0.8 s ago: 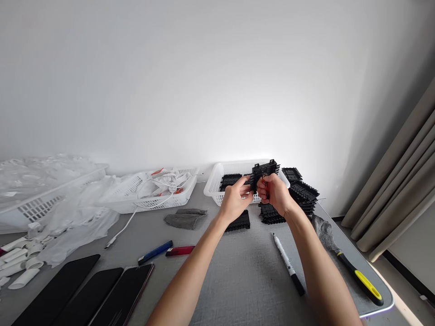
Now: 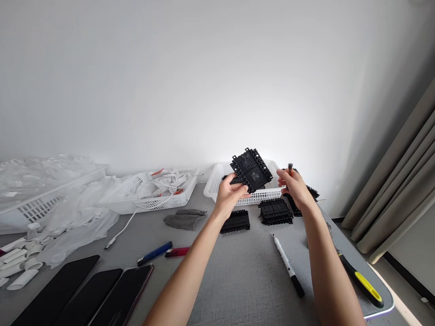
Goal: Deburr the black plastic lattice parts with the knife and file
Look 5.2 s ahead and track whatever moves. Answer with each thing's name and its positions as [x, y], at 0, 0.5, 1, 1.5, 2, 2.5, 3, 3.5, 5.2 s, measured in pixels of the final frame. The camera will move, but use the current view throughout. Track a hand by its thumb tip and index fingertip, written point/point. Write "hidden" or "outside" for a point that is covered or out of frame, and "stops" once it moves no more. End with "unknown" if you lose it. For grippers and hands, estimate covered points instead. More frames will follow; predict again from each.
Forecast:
black plastic lattice part: [251, 170] [253, 175] [253, 177] [258, 169] [255, 166] [254, 164] [261, 166] [256, 165] [254, 164]
orange utility knife: [290, 172] [289, 171] [276, 185] [293, 170] [290, 169] [262, 189] [258, 187] [269, 181] hidden
left hand: [250, 186]/[244, 175] [244, 180]/[238, 171] [242, 179]/[237, 171] [241, 177]/[246, 173] [245, 179]/[242, 174] [246, 179]/[241, 172] [251, 182]/[247, 175] [247, 180]/[243, 173] [245, 178]/[241, 172]
right hand: [276, 170]/[283, 177] [272, 171]/[284, 175] [267, 176]/[271, 176] [274, 170]/[287, 174] [277, 166]/[281, 170] [258, 175]/[261, 190] [255, 180]/[258, 193] [267, 171]/[269, 187] unknown

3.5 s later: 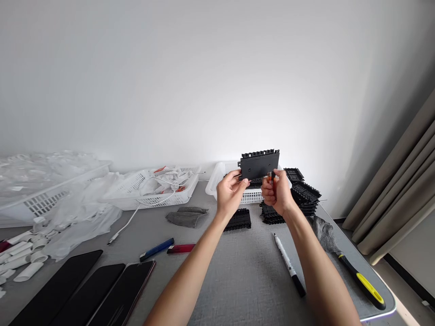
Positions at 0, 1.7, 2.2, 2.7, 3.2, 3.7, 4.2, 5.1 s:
black plastic lattice part: [259, 164] [258, 163] [258, 163] [261, 165] [265, 170] [258, 174] [253, 171] [254, 169]
orange utility knife: [273, 180] hidden hidden [401, 190] [299, 168] [289, 173] [305, 182] [299, 237]
left hand: [250, 179]/[246, 172] [248, 177]/[244, 171] [248, 178]/[244, 171] [250, 179]/[245, 172] [253, 180]/[248, 173] [247, 179]/[244, 177] [243, 177]/[236, 173] [246, 177]/[239, 170]

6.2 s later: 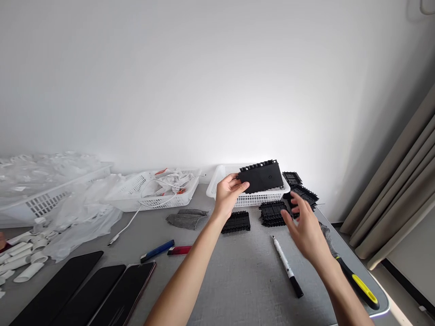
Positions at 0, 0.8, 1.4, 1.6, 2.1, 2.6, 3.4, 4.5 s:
black plastic lattice part: [261, 177] [259, 178] [258, 179] [256, 180] [258, 178] [259, 178] [268, 187] [265, 188]
left hand: [251, 184]/[245, 175] [250, 182]/[245, 175] [245, 183]/[242, 181] [237, 186]/[243, 183] [237, 175]/[240, 173] [248, 181]/[246, 176] [250, 191]/[250, 178] [258, 191]/[255, 182]
right hand: [284, 211]/[290, 195] [270, 180]/[274, 185] [279, 170]/[269, 176] [272, 179]/[270, 169] [275, 178]/[275, 165] [275, 179]/[276, 166] [284, 193]/[285, 186] [330, 255]/[333, 243]

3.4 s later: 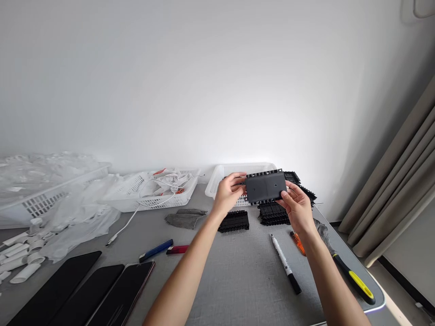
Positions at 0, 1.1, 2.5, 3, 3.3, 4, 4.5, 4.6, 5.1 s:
black plastic lattice part: [265, 186] [262, 186] [261, 185] [258, 183] [256, 181] [248, 192] [253, 193] [252, 194] [252, 186]
flat file with black and yellow handle: [342, 265] [336, 258] [332, 250] [350, 266] [335, 231] [265, 166] [273, 168] [271, 169] [281, 165]
left hand: [247, 190]/[248, 177] [256, 189]/[253, 181] [254, 187]/[252, 179] [251, 186]/[249, 178] [250, 187]/[246, 187] [235, 186]/[239, 183] [243, 183]/[243, 176] [245, 182]/[245, 179] [246, 182]/[245, 180]
right hand: [281, 192]/[283, 184] [328, 252]/[330, 240] [331, 251]/[331, 245] [355, 279]/[362, 284] [333, 244]/[329, 246] [260, 186]/[272, 183] [260, 189]/[270, 183] [259, 189]/[270, 184] [266, 178]/[277, 179]

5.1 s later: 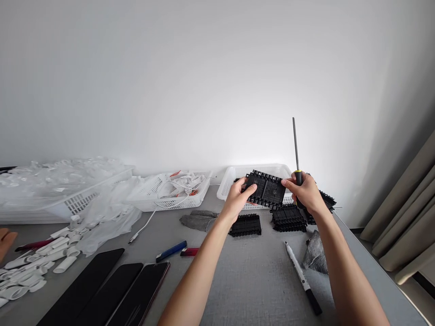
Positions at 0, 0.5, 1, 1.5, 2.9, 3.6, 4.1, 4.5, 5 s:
black plastic lattice part: [265, 189] [258, 186] [257, 188] [256, 187] [251, 184] [249, 181] [253, 183] stops
flat file with black and yellow handle: [298, 168] [286, 168] [270, 184] [269, 184] [274, 181] [287, 176] [280, 179] [283, 180] [281, 183]
left hand: [258, 185]/[258, 183] [250, 181]/[249, 180] [250, 181]/[249, 179] [247, 180]/[245, 178] [244, 179]/[242, 177] [245, 178]/[241, 176] [247, 179]/[244, 177] stops
right hand: [280, 181]/[292, 182] [286, 175]/[287, 183] [272, 188]/[276, 191] [275, 188]/[278, 186] [281, 187]/[287, 195] [291, 182]/[297, 192] [285, 185]/[286, 189] [286, 184]/[288, 184] [286, 186]/[288, 185]

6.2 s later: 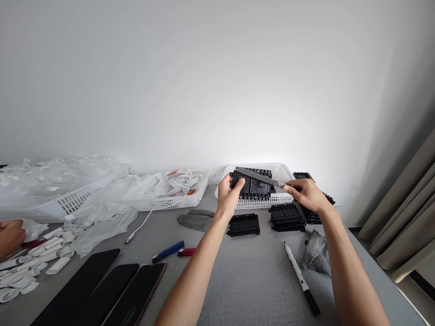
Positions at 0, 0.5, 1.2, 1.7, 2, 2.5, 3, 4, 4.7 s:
black plastic lattice part: [253, 184] [249, 182] [263, 193] [259, 185] [263, 183] [264, 195] [256, 190] [250, 186] [252, 187]
flat file with black and yellow handle: [275, 183] [285, 180] [284, 169] [286, 168] [291, 171] [285, 169] [263, 184] [275, 177] [265, 182]
left hand: [245, 178]/[242, 176] [243, 177]/[239, 175] [253, 179]/[254, 179] [244, 176]/[243, 180] [252, 180]/[243, 182] [258, 184]/[256, 180] [249, 181]/[247, 179] [245, 181]/[242, 180] [244, 182]/[241, 182]
right hand: [286, 188]/[287, 193] [292, 185]/[296, 193] [277, 179]/[283, 185] [276, 179]/[283, 185] [276, 181]/[288, 183] [275, 178]/[282, 185] [267, 184]/[271, 201] [277, 181]/[281, 195] [272, 182]/[280, 198]

